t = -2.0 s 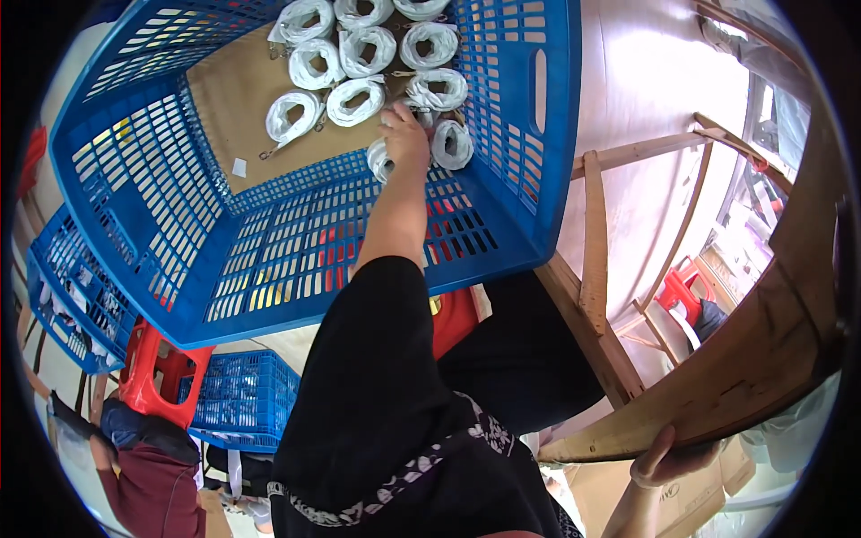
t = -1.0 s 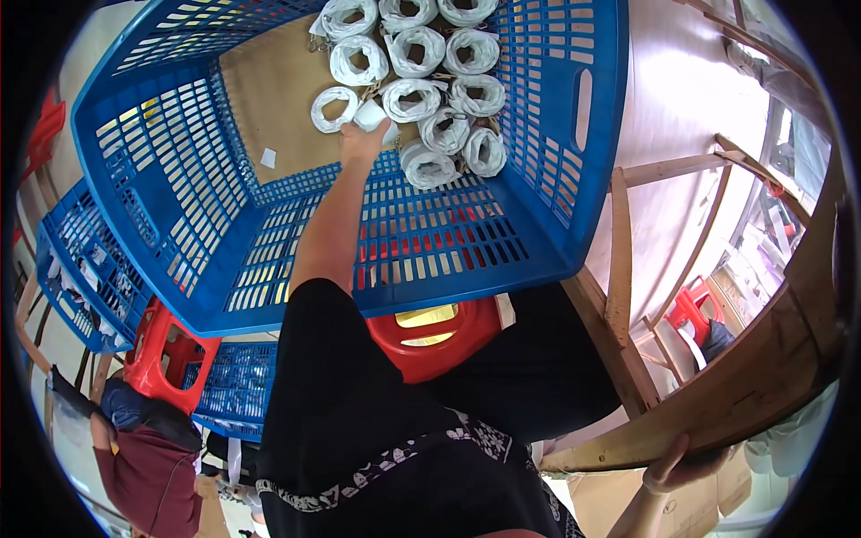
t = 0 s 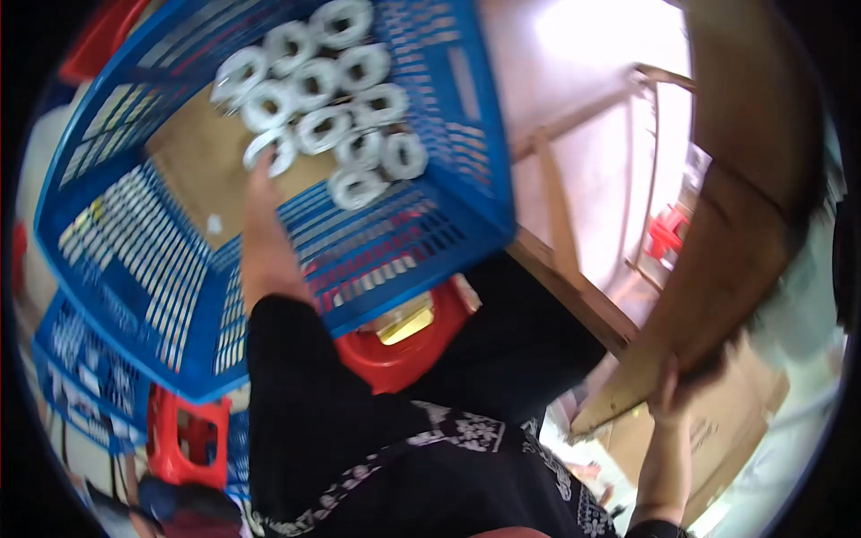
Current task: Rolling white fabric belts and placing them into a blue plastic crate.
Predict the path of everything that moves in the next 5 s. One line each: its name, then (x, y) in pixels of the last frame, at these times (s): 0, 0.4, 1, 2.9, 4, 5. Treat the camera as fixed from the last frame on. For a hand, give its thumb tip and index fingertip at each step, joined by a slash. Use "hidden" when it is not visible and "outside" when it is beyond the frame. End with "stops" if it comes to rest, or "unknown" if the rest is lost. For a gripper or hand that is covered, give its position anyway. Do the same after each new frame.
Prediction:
rolled white fabric belt: hidden hidden hidden (254, 213) (299, 175) (299, 175)
rolled white fabric belt: hidden (767, 286) (708, 333) (742, 253) (738, 314) (404, 427)
left hand: (276, 150)/(282, 150) (557, 394)/(585, 356) unknown
right hand: (676, 360)/(728, 341) (670, 350)/(716, 333) (733, 308)/(736, 271) (748, 280)/(751, 234) (724, 335)/(748, 300) (413, 421)/(399, 383)

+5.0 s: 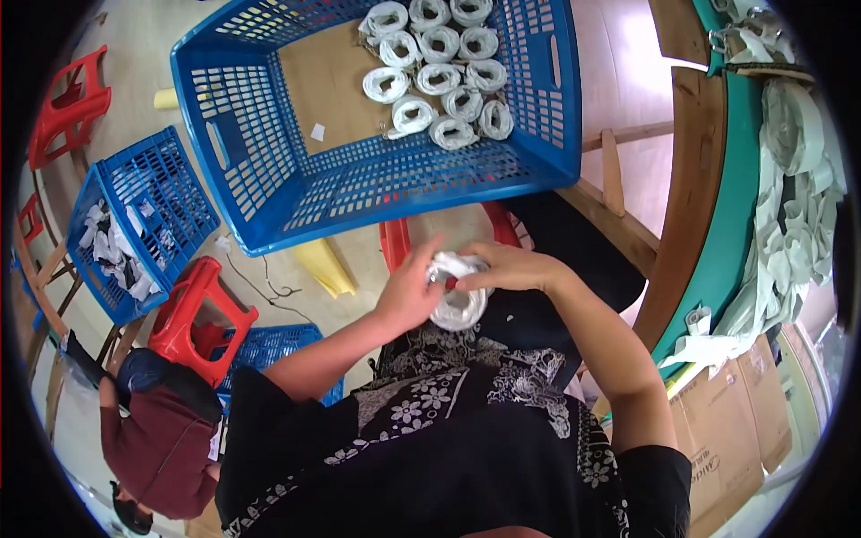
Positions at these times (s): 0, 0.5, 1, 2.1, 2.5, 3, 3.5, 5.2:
rolled white fabric belt: (456, 289) (444, 299) (379, 151) (411, 146) stops
rolled white fabric belt: hidden hidden hidden hidden hidden (781, 117) (810, 117) (512, 259)
left hand: (440, 288)/(438, 239) (441, 295)/(460, 245) (389, 140)/(386, 137) (409, 136)/(381, 151) (427, 123)/(402, 109) (466, 109)/(454, 87) unknown
right hand: (464, 291)/(459, 266) (441, 312)/(466, 267) (663, 269)/(689, 243) (644, 263)/(681, 248) (641, 265)/(680, 247) (619, 268)/(663, 237) unknown

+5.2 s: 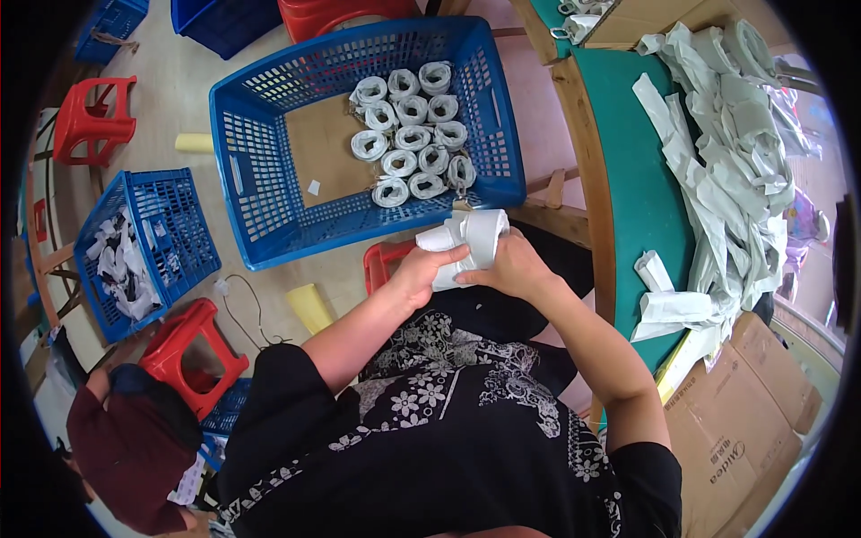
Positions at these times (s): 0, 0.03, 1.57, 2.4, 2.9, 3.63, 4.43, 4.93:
rolled white fabric belt: (464, 245) (464, 242) (388, 168) (334, 108) (340, 100) stops
rolled white fabric belt: hidden hidden hidden hidden hidden hidden (761, 59) (742, 50)
left hand: (466, 248)/(471, 233) (466, 246)/(469, 230) (369, 176)/(382, 161) (357, 126)/(349, 121) (330, 115)/(321, 125) (324, 105)/(322, 108) (733, 59)/(735, 52) (707, 49)/(702, 37)
right hand: (466, 281)/(467, 238) (465, 278)/(466, 235) (473, 169)/(471, 135) (634, 196)/(667, 165) (633, 190)/(661, 157) (597, 184)/(610, 130) (756, 93)/(743, 91) (762, 98)/(746, 93)

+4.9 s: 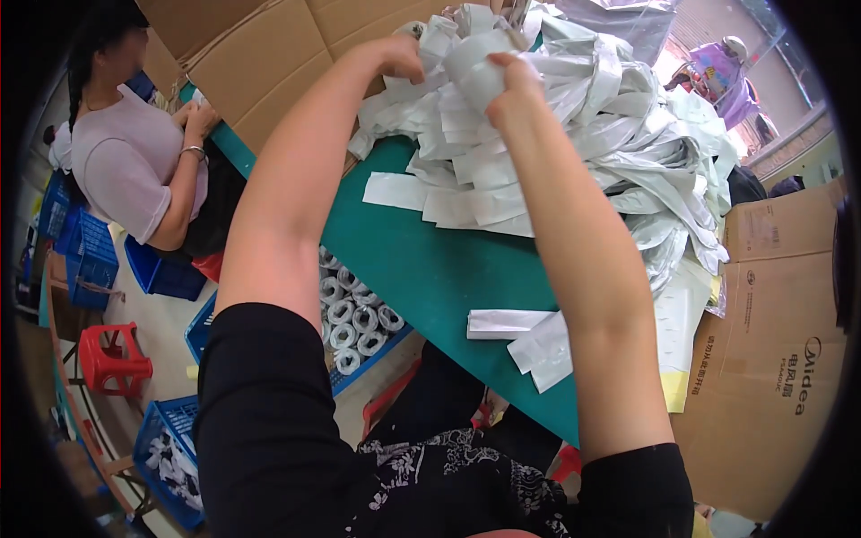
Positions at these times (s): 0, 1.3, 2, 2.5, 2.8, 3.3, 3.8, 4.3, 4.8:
rolled white fabric belt: (421, 47) (281, 348) (296, 327) stops
rolled white fabric belt: (479, 70) (462, 230) (486, 214) (312, 385) (378, 406) (376, 386) (312, 365) (330, 353) (327, 353)
left hand: (415, 81)/(415, 72) (291, 352)/(293, 353) (313, 332)/(314, 332) (318, 447)/(292, 425) (407, 446)/(388, 418) (386, 409)/(386, 395) (318, 373)/(319, 376) (338, 368)/(338, 364) (420, 159)/(418, 131)
right hand: (487, 52)/(489, 63) (474, 259)/(469, 229) (496, 264)/(497, 243) (392, 412)/(397, 408) (415, 421)/(418, 414) (377, 272)/(367, 230) (388, 256)/(366, 216) (397, 263)/(374, 210) (376, 257)/(378, 223)

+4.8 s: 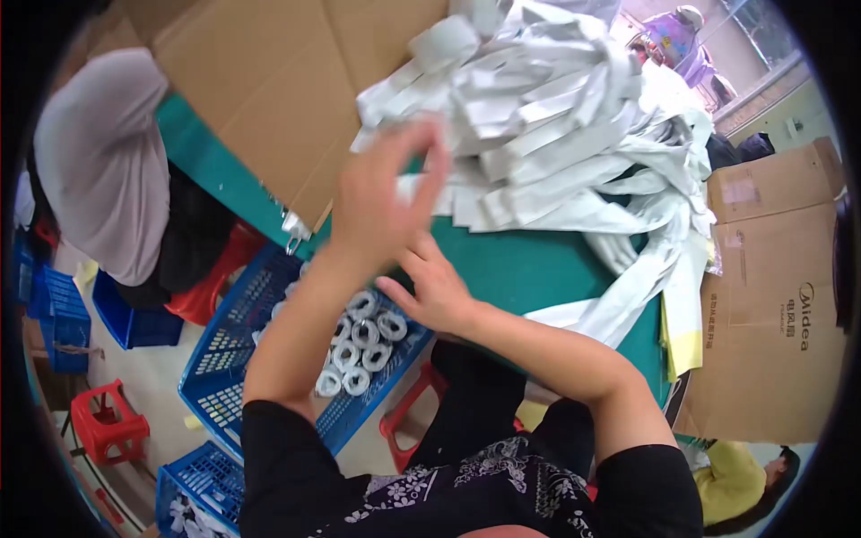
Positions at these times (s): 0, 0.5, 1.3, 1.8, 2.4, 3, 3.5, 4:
rolled white fabric belt: (444, 44) (381, 62) (302, 301) (458, 382) (278, 426) (253, 375) (250, 373) (264, 373)
rolled white fabric belt: hidden (455, 12) outside (504, 410) (367, 283) (467, 221) (524, 209) (497, 219)
left hand: (440, 164)/(434, 131) (403, 118)/(356, 72) (279, 347)/(280, 295) (426, 388)/(443, 326) (282, 414)/(279, 411) (263, 364)/(259, 386) (260, 364)/(254, 374) (267, 365)/(274, 374)
right hand: (389, 284)/(385, 245) (435, 13)/(456, 11) outside (530, 423)/(515, 408) (372, 307)/(362, 277) (480, 275)/(473, 235) (523, 252)/(534, 224) (495, 286)/(515, 207)

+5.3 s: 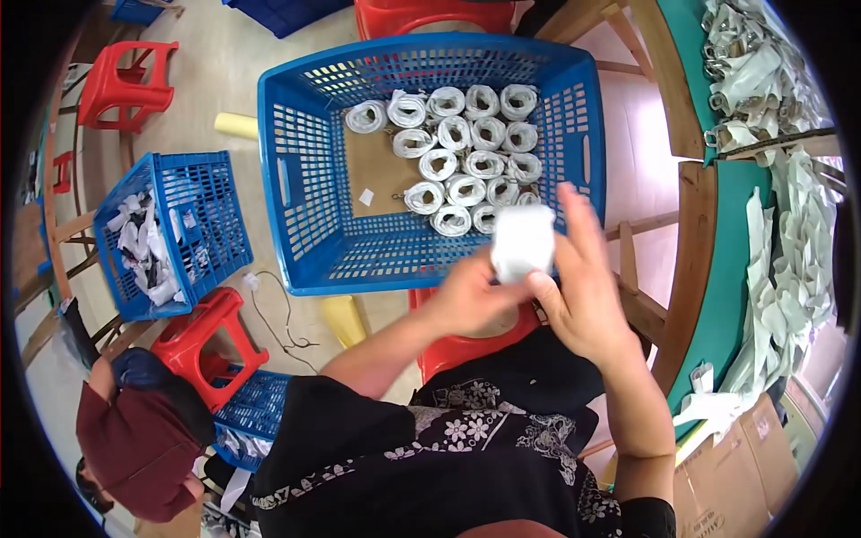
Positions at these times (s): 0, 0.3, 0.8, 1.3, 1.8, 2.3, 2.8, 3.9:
rolled white fabric belt: (522, 243) (353, 149) (353, 111) (358, 128) hidden hidden hidden hidden
bunch of unrolled white fabric belts: (747, 377) (747, 377) (747, 377) (747, 377) (747, 377) (747, 377) (741, 378) (764, 383)
left hand: (521, 281)/(525, 251) (353, 168)/(348, 153) (362, 122)/(355, 111) (387, 130)/(374, 116) (713, 430)/(740, 414) (720, 413)/(753, 391) (698, 399)/(741, 385) (774, 383)/(769, 375)
right hand: (548, 274)/(559, 226) (699, 256)/(724, 207) unknown

